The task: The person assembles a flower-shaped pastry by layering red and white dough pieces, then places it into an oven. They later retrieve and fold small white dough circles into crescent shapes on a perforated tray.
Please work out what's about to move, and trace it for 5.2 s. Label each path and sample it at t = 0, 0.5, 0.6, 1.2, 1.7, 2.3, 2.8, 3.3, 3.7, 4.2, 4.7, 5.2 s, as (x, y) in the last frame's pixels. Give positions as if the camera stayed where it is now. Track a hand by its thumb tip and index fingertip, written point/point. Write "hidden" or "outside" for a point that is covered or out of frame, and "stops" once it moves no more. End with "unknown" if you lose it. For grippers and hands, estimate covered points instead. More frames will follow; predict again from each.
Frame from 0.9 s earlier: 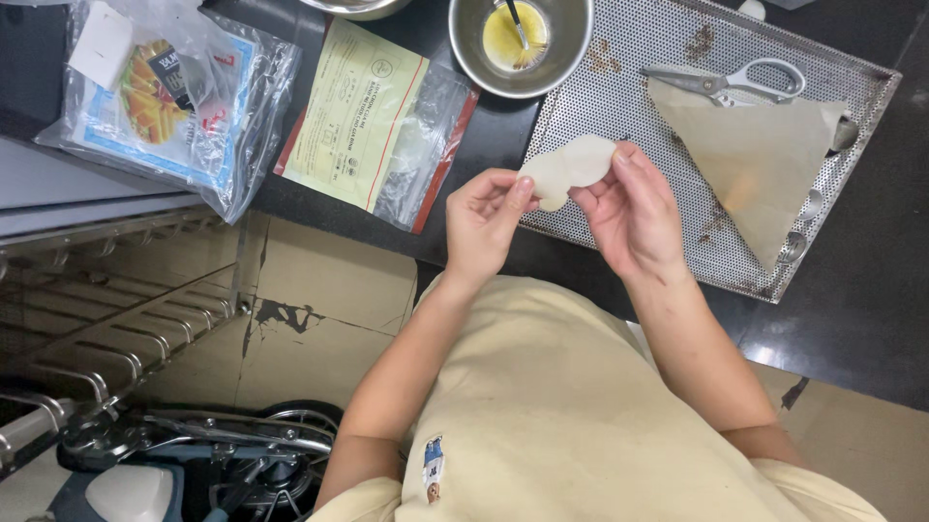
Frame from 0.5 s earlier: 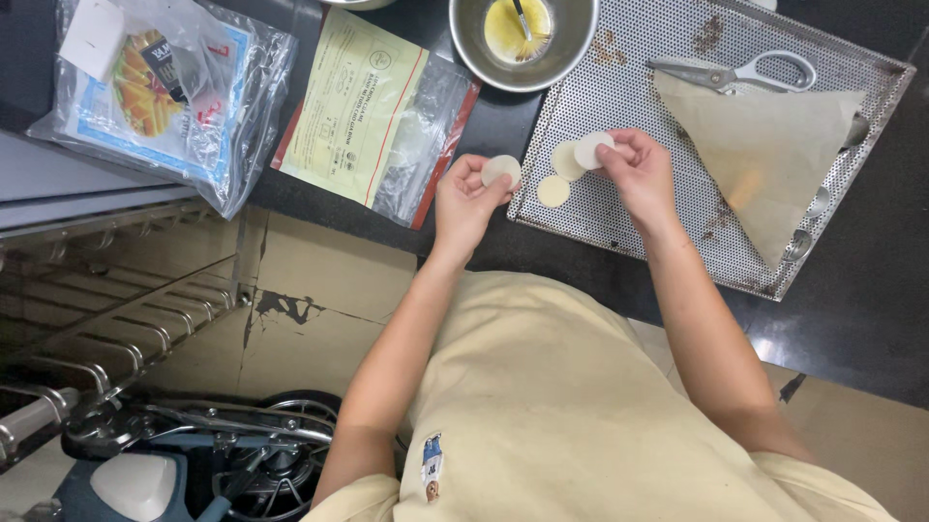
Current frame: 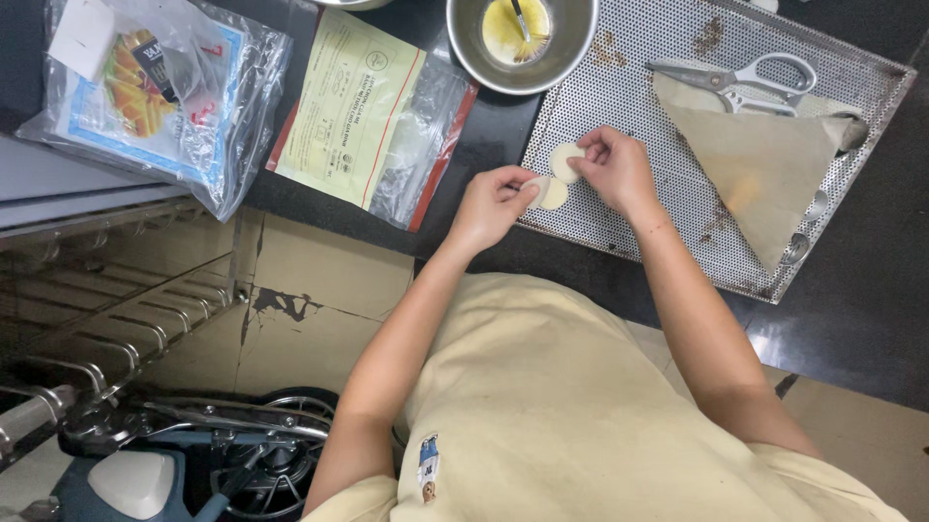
stack of larger white dough circles: (563, 165) (563, 165) (563, 165) (566, 163) (568, 161) (571, 207) (614, 197) (429, 178) (388, 188) stops
stack of small cream dough circles: (553, 194) (553, 194) (553, 194) (553, 194) (553, 194) (553, 194) (553, 194) (553, 194) (553, 194) (553, 225) (537, 189) (556, 225)
zip bag with yellow label and red edges: (373, 120) (373, 120) (373, 120) (373, 120) (373, 120) (373, 120) (373, 120) (361, 111) (363, 125) (367, 140) (360, 154) (360, 154)
left hand: (541, 183)/(544, 175) (575, 160)/(576, 153) (573, 161)/(574, 151) (506, 173)/(507, 149) (513, 193)/(513, 179) (549, 238)/(548, 215) (557, 226)/(561, 211) (406, 153)/(402, 147) (446, 187)/(434, 153) (439, 143)/(425, 92) (546, 215)/(544, 196) (537, 249)/(544, 235)
right hand: (569, 162)/(578, 146) (616, 143)/(623, 134) (617, 143)/(622, 134) (558, 96)/(595, 61) (557, 168)/(577, 136) (567, 209)/(577, 186) (611, 184)/(609, 173) (434, 157)/(436, 143) (544, 204)/(549, 181) (555, 228)/(559, 214) (551, 209)/(557, 198) (601, 238)/(624, 224)

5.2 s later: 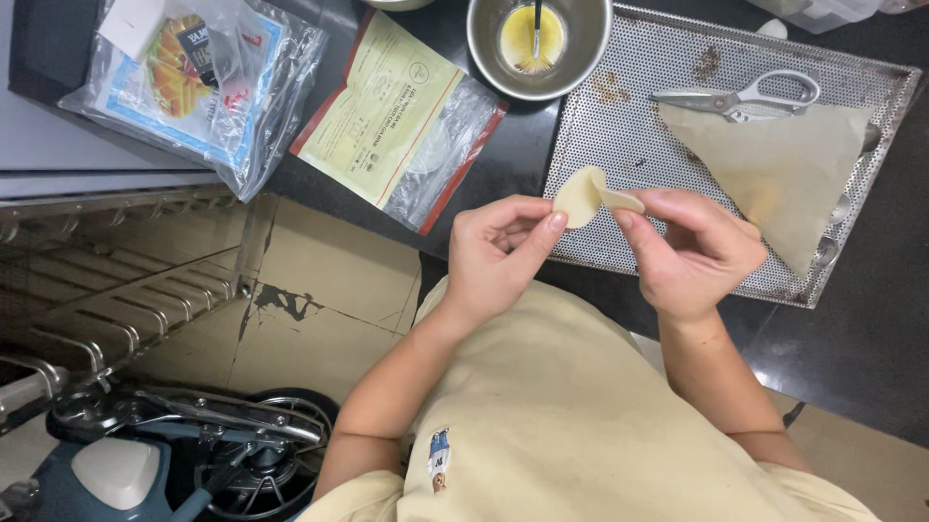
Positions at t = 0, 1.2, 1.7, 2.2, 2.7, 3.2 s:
small cream dough circle: (621, 200) (598, 185) stops
left hand: (558, 221)/(565, 210) (603, 231)/(609, 214) (602, 249)/(605, 229) (603, 250)/(597, 232) (603, 256)/(601, 239) (603, 257)/(597, 241)
right hand: (620, 211)/(643, 196) (625, 225)/(634, 210) (624, 236)/(629, 224) (619, 243)/(626, 228) (623, 247)/(627, 228) (621, 253)/(624, 231)

